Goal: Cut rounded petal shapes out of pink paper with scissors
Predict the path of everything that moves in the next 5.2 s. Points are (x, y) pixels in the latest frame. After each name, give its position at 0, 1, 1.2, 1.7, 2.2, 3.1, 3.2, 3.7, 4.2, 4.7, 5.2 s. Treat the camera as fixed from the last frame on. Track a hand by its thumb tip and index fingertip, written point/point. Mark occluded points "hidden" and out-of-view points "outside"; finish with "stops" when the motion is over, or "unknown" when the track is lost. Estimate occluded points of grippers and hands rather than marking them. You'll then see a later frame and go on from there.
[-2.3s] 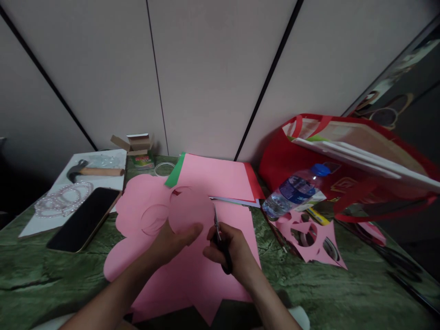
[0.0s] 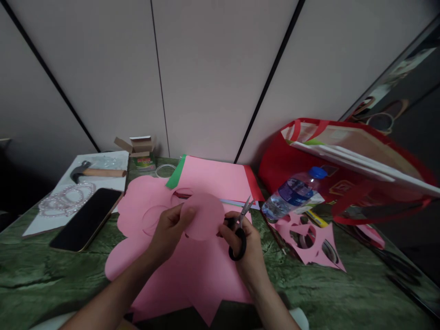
small black-handled scissors: (239, 226) (222, 238) (223, 238) (224, 239) (224, 238) (227, 236) (223, 239) stops
round pink paper petal: (202, 216) (197, 206) (200, 209) stops
left hand: (194, 209)/(189, 226) (204, 220)/(201, 247) (206, 225)/(200, 254) (209, 228)/(202, 259) (206, 224)/(200, 255) (203, 219)/(198, 254) (201, 219)/(194, 255) (204, 224)/(194, 259) (201, 223)/(193, 253) (202, 225)/(188, 248) (201, 227)/(189, 248)
right hand: (219, 226)/(225, 218) (202, 246)/(207, 238) (202, 249)/(207, 233) (203, 251)/(212, 239) (202, 250)/(214, 235) (207, 238)/(214, 235) (201, 247)/(209, 241) (200, 247)/(210, 244) stops

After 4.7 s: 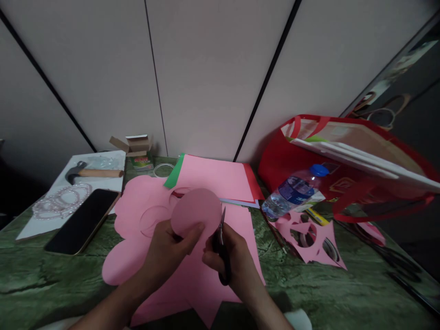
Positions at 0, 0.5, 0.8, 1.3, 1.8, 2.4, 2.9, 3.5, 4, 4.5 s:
small black-handled scissors: (221, 242) (222, 243) (221, 243) (222, 243) (230, 238) (233, 233) (232, 222) (231, 223) (285, 211) (265, 218)
round pink paper petal: (197, 214) (196, 215) (196, 215) (197, 213) (196, 213) (191, 207) (137, 212) stops
pink paper sheet with curved cutouts: (201, 263) (201, 263) (201, 263) (201, 263) (201, 263) (201, 263) (201, 263) (200, 262) (225, 234) (200, 204)
left hand: (200, 227)/(186, 251) (200, 229)/(187, 251) (200, 228)/(188, 251) (198, 223)/(187, 249) (198, 222)/(185, 251) (194, 214)/(183, 239) (166, 196)/(168, 194) (176, 202)/(177, 200) (169, 192)/(188, 199) (186, 203)/(187, 202)
right hand: (200, 255)/(209, 245) (198, 254)/(210, 246) (198, 253)/(210, 248) (200, 254)/(210, 247) (211, 243)/(218, 239) (215, 233)/(221, 233) (230, 225)/(228, 214) (232, 227)/(228, 225) (265, 207)/(274, 206) (248, 209)/(259, 203)

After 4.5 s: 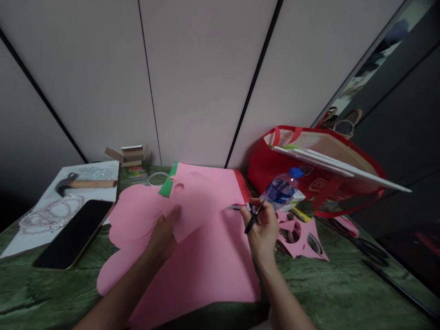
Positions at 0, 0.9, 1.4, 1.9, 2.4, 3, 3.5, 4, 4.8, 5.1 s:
small black-handled scissors: (254, 216) (208, 246) (237, 223) (237, 224) (207, 254) (209, 253) (213, 253) (214, 254) (216, 253) (218, 252)
pink paper sheet with curved cutouts: (198, 202) (179, 206) (197, 212) (189, 224) (171, 205) (176, 209) (183, 214) (183, 221) stops
left hand: (183, 208)/(184, 207) (190, 209)/(184, 209) (184, 209)/(192, 210) (200, 227)/(195, 233) (191, 226)/(179, 251) (194, 225)/(194, 237) (199, 232)/(192, 251) (200, 235)/(196, 239) (201, 237)/(196, 241) (202, 239)/(199, 245)
right hand: (240, 209)/(248, 204) (188, 249)/(194, 247) (222, 226)/(228, 228) (221, 227)/(225, 218) (184, 277)/(190, 256) (185, 268)/(190, 247) (191, 265)/(200, 234) (194, 263)/(201, 243) (197, 262)/(205, 248) (200, 258)/(207, 239)

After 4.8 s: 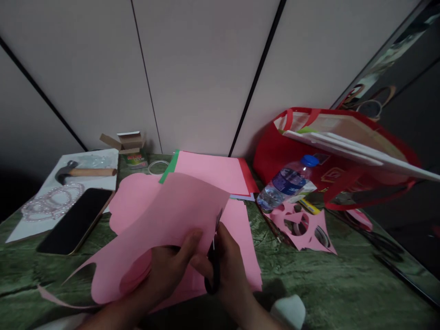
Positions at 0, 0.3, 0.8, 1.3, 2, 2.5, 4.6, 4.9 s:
small black-handled scissors: (214, 249) (216, 249) (217, 247) (216, 246) (217, 246) (217, 245) (218, 242) (219, 242)
pink paper sheet with curved cutouts: (174, 214) (176, 214) (177, 214) (175, 212) (175, 211) (174, 209) (177, 206) (176, 205)
left hand: (198, 231)/(193, 233) (200, 232)/(196, 237) (199, 232)/(195, 238) (199, 232)/(195, 236) (198, 229)/(196, 241) (198, 226)/(198, 249) (196, 228)/(198, 246) (195, 227)/(192, 246)
right hand: (192, 259)/(202, 242) (194, 256)/(204, 234) (195, 254)/(207, 234) (196, 254)/(207, 240) (194, 249)/(204, 238) (191, 252)/(203, 244) (195, 245)/(210, 223) (196, 243)/(210, 224)

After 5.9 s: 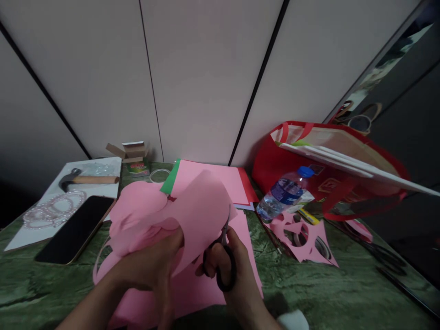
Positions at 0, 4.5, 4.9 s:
small black-handled scissors: (223, 245) (218, 250) (214, 252)
pink paper sheet with curved cutouts: hidden (189, 213) (184, 221)
right hand: (210, 239)/(213, 232) (196, 255)/(210, 230) (194, 255)/(210, 229)

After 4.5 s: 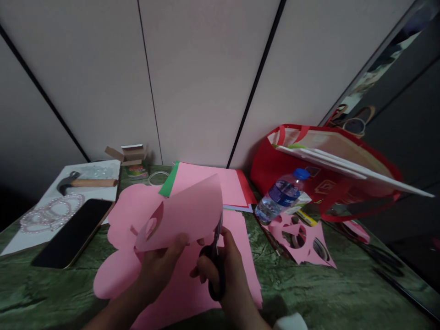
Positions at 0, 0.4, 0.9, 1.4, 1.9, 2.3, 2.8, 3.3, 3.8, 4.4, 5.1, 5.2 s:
small black-handled scissors: (216, 252) (212, 254) (213, 254) (213, 254) (213, 254) (213, 254) (213, 254) (208, 257) (213, 256) stops
pink paper sheet with curved cutouts: (187, 215) (183, 224) (182, 224) (182, 221) (181, 220) (181, 218) (180, 218) (178, 218) (183, 220) stops
left hand: (184, 231)/(187, 238) (193, 234)/(195, 250) (193, 234)/(195, 248) (192, 235)/(195, 261) (191, 236)/(194, 258) (190, 234)/(195, 254) (189, 234)/(193, 248) (191, 230)/(191, 246) (193, 236)/(191, 240) (194, 236)/(192, 251) (192, 237)/(189, 247) (193, 238)/(190, 246)
right hand: (194, 258)/(208, 233) (192, 257)/(208, 232) (191, 259)/(207, 229) (192, 259)/(207, 230) (196, 260)/(206, 230) (193, 262)/(207, 229) (192, 261)/(206, 230) (190, 263)/(202, 232) stops

